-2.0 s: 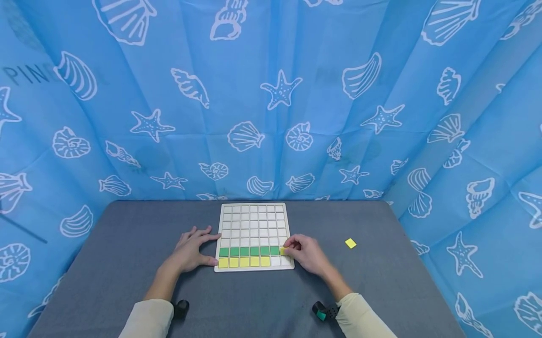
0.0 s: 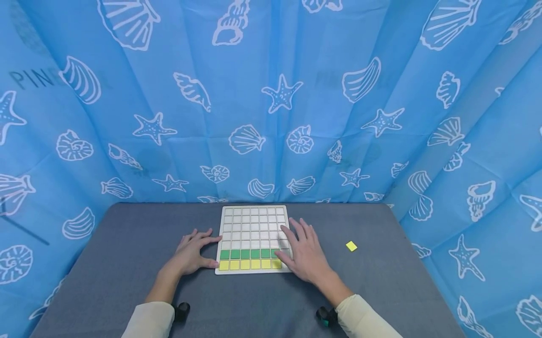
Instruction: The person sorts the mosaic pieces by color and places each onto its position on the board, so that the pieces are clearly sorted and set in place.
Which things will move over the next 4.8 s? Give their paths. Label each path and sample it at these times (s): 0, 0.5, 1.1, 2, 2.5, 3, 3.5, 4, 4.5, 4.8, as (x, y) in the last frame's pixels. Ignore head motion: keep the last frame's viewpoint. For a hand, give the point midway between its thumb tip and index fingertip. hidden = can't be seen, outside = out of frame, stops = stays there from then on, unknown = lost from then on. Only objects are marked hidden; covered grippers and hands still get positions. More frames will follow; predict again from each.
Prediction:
yellow square mosaic tile: (351, 246) (351, 246) (351, 246) (351, 246) (351, 246) (351, 245) (347, 248) (333, 246) (319, 246) (311, 248)
right hand: (284, 240) (295, 236) (314, 231) (342, 238) (355, 242) (358, 247) (352, 249) (340, 244) (326, 244) (317, 246)

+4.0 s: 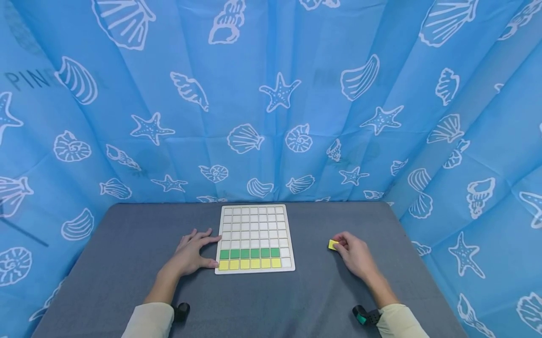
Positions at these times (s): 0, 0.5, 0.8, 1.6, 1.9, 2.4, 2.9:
yellow square mosaic tile: (333, 245) (319, 245) (311, 247) (291, 257) (289, 260) (286, 262) (285, 263)
right hand: (340, 243) (325, 243) (317, 245) (298, 256) (295, 258) (292, 260) (292, 262)

